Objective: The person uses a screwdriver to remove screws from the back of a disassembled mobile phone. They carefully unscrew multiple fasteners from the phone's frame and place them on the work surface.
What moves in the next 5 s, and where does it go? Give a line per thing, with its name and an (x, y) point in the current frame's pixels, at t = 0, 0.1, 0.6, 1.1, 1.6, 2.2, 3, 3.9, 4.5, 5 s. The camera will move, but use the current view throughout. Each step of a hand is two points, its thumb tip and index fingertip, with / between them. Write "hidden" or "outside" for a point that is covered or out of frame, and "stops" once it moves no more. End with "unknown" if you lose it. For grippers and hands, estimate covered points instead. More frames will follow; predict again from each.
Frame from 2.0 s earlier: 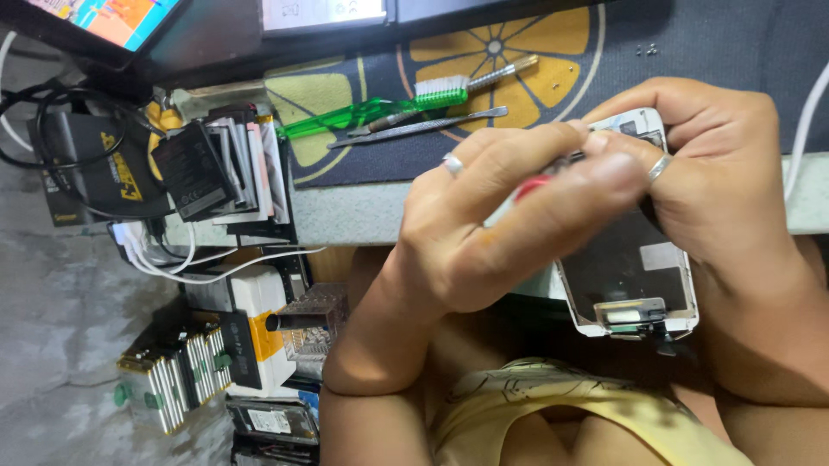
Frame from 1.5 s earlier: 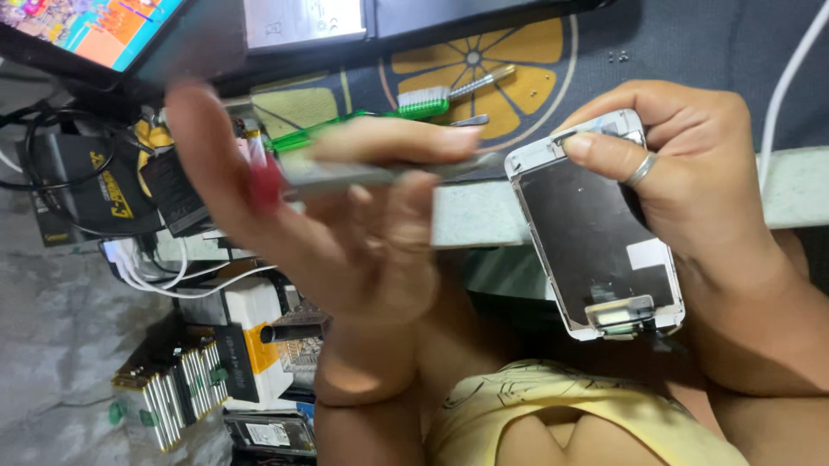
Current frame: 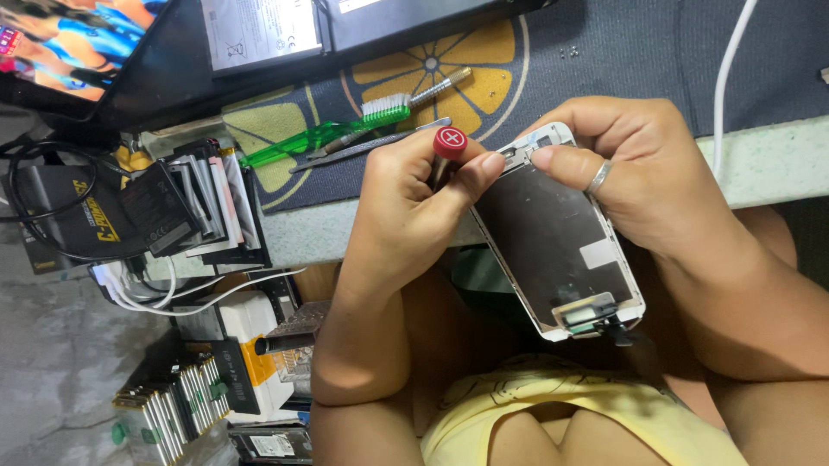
silver precision screwdriver with red cap: (442, 163) (444, 164) (384, 161) (418, 143) (483, 140) (487, 135) (398, 94) (401, 105) (404, 109) (394, 140)
white-framed phone screen assembly: (551, 233) (555, 234) (703, 163) (701, 164) (698, 164) (684, 162) (568, 209) (560, 205) (560, 204) (546, 218)
left hand: (494, 163)/(489, 171) (497, 164)/(488, 172) (420, 156)/(442, 136) (479, 143)/(445, 108) (523, 133)/(444, 97) (525, 128)/(458, 89) (417, 99)/(345, 61) (434, 107)/(349, 64) (438, 110)/(340, 62) (453, 145)/(272, 135)
right hand: (542, 157)/(523, 150) (542, 153)/(523, 151) (750, 77)/(718, 71) (755, 77)/(727, 79) (744, 76)/(713, 83) (740, 74)/(705, 80) (546, 111)/(529, 96) (530, 121)/(530, 102) (528, 123)/(532, 109) (506, 159)/(506, 144)

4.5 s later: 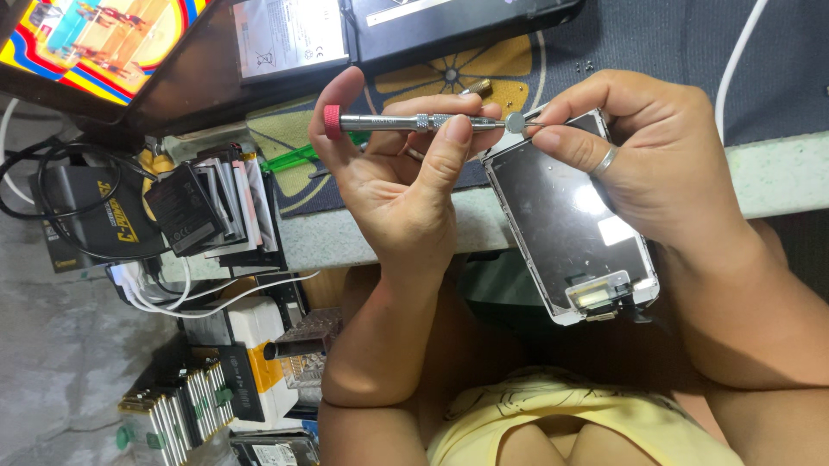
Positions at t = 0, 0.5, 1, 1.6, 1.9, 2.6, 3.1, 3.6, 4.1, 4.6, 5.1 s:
silver precision screwdriver with red cap: (421, 123) (414, 153) (434, 155) (452, 149) (443, 147) (400, 155) (396, 119) (409, 144) (435, 147) (439, 142) (447, 146)
white-framed phone screen assembly: (569, 217) (555, 230) (551, 234) (549, 235) (551, 235) stops
left hand: (454, 125)/(361, 77) (469, 159)/(301, 147) (487, 160)/(359, 137) (499, 167)/(401, 117) (491, 165)/(389, 107) (466, 162)/(292, 138) (451, 131)/(308, 100) (486, 148)/(326, 143) (511, 144)/(359, 142) (511, 142)/(364, 131) (518, 143)/(382, 137)
right hand: (539, 138)/(543, 124) (518, 172)/(517, 158) (513, 178)/(511, 161) (510, 181)/(508, 165) (514, 180)/(508, 164) (540, 152)/(528, 137) (536, 155)/(539, 116) (543, 148)/(547, 103) stops

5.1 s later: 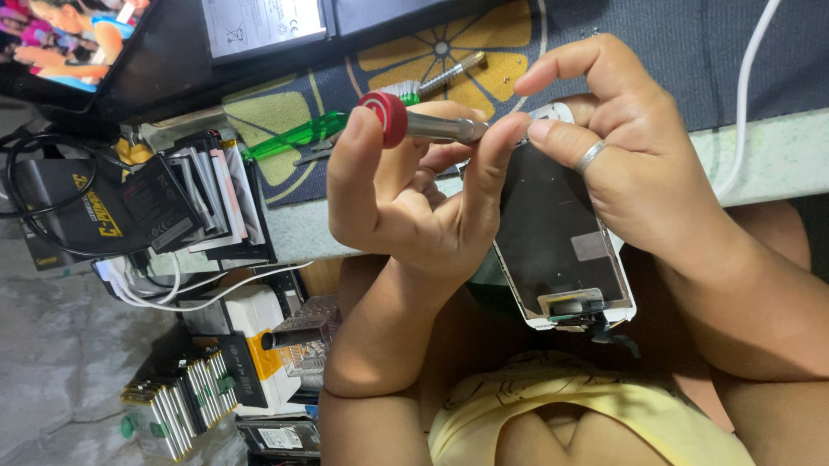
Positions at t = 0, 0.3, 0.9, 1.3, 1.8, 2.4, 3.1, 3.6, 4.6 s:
silver precision screwdriver with red cap: (430, 127) (453, 133) (481, 152) (481, 144) (504, 136) (509, 153) (473, 126) (466, 117) (456, 121)
left hand: (509, 122)/(355, 118) (520, 132)/(393, 135) (522, 161)/(448, 145) (511, 153)/(456, 133) (521, 155)/(489, 136) (534, 155)/(500, 141) (533, 166)/(525, 158) (526, 161)/(522, 151) (519, 166)/(503, 165)
right hand: (539, 130)/(535, 79) (540, 134)/(538, 81) (539, 134)/(547, 86) (547, 128)/(547, 79) (547, 126)/(559, 82) (550, 124)/(567, 86) (600, 131)/(659, 83) (585, 126)/(637, 86) (583, 136)/(619, 63)

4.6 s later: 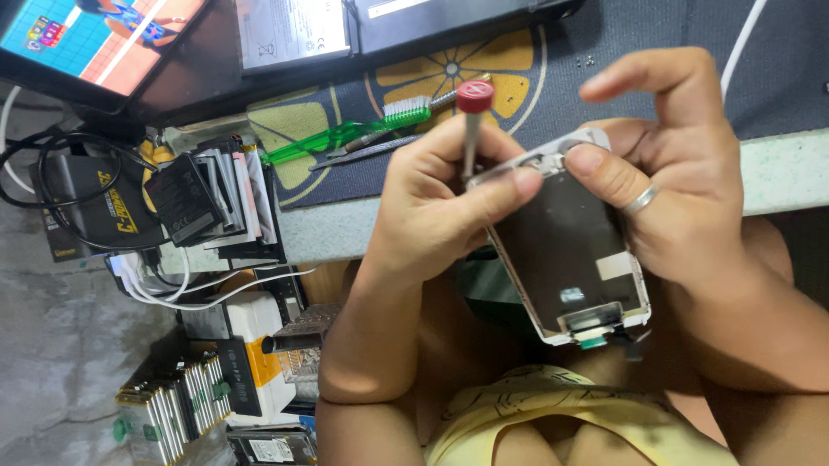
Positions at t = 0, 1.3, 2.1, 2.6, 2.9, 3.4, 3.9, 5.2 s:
silver precision screwdriver with red cap: (470, 137) (330, 112) (335, 116) (337, 106) (375, 103) (451, 165) (465, 181) (415, 134)
white-framed phone screen assembly: (565, 239) (487, 102) (499, 106) (508, 89) (542, 131) (568, 163) (570, 141) (561, 181)
left hand: (527, 179)/(512, 178) (395, 111)/(382, 99) (397, 112)/(382, 107) (394, 104)/(378, 92) (436, 120)/(436, 93) (489, 199)/(454, 144) (475, 188)/(464, 156) (469, 129)/(464, 100)
right hand: (584, 154)/(618, 92) (601, 143)/(637, 21) (564, 297)/(554, 250) (547, 409)/(524, 379) (582, 232)/(555, 220) (659, 144)/(648, 138) (622, 136)/(616, 122) (581, 215)/(552, 188)

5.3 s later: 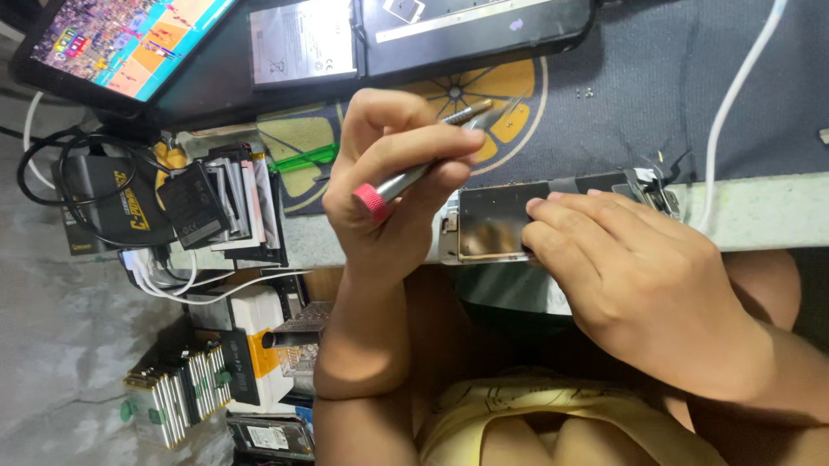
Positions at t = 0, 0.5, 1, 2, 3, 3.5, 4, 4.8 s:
silver precision screwdriver with red cap: (414, 173) (483, 30) (450, 68) (513, 84) (474, 72) (371, 85) (349, 113) (403, 122)
white-framed phone screen assembly: (547, 217) (551, 217) (546, 218) (551, 214) (547, 218) (544, 212) (548, 174) (575, 150)
left hand: (467, 167)/(467, 139) (505, 59)/outside (490, 77)/(418, 27) (540, 82)/(509, 55) (496, 70)/(452, 43) (375, 87)/(270, 62) (335, 128)/(253, 121) (383, 121)/(320, 100)
right hand: (569, 251)/(541, 224) (567, 254)/(538, 225) (556, 249)/(539, 227) (561, 251)/(542, 225) (563, 253)/(538, 230) (543, 202)/(541, 185) (545, 168)/(545, 156) (555, 124)/(572, 105)

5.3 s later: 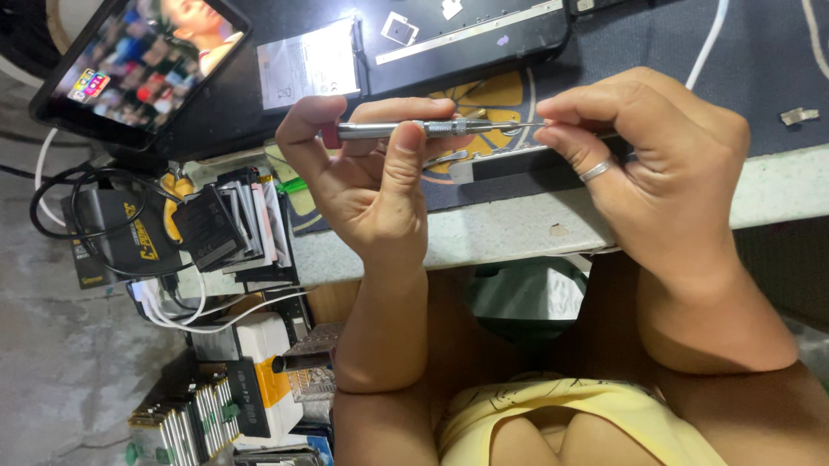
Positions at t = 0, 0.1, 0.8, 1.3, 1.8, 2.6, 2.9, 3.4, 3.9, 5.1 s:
silver precision screwdriver with red cap: (425, 129) (425, 129) (424, 130) (413, 139) (453, 165) (477, 145) (493, 134) (469, 135) (450, 138) (427, 134)
white-framed phone screen assembly: (570, 148) (571, 147) (569, 145) (572, 144) (576, 143) (581, 142) (579, 141) (580, 144) (562, 156) (523, 160)
left hand: (407, 128)/(348, 111) (408, 127)/(349, 110) (407, 129)/(348, 112) (401, 140)/(317, 115) (496, 173)/(395, 159) (522, 151)/(453, 114) (539, 145)/(460, 79) (517, 139)/(405, 118) (499, 139)/(377, 104) (467, 141)/(360, 103)
right hand: (545, 125)/(560, 111) (546, 125)/(562, 110) (543, 127)/(561, 120) (547, 123)/(563, 118) (541, 129)/(564, 126) (546, 131)/(557, 125) (543, 133)/(557, 125) (537, 138)/(556, 126) (516, 178)/(545, 141) (548, 174)/(562, 166)

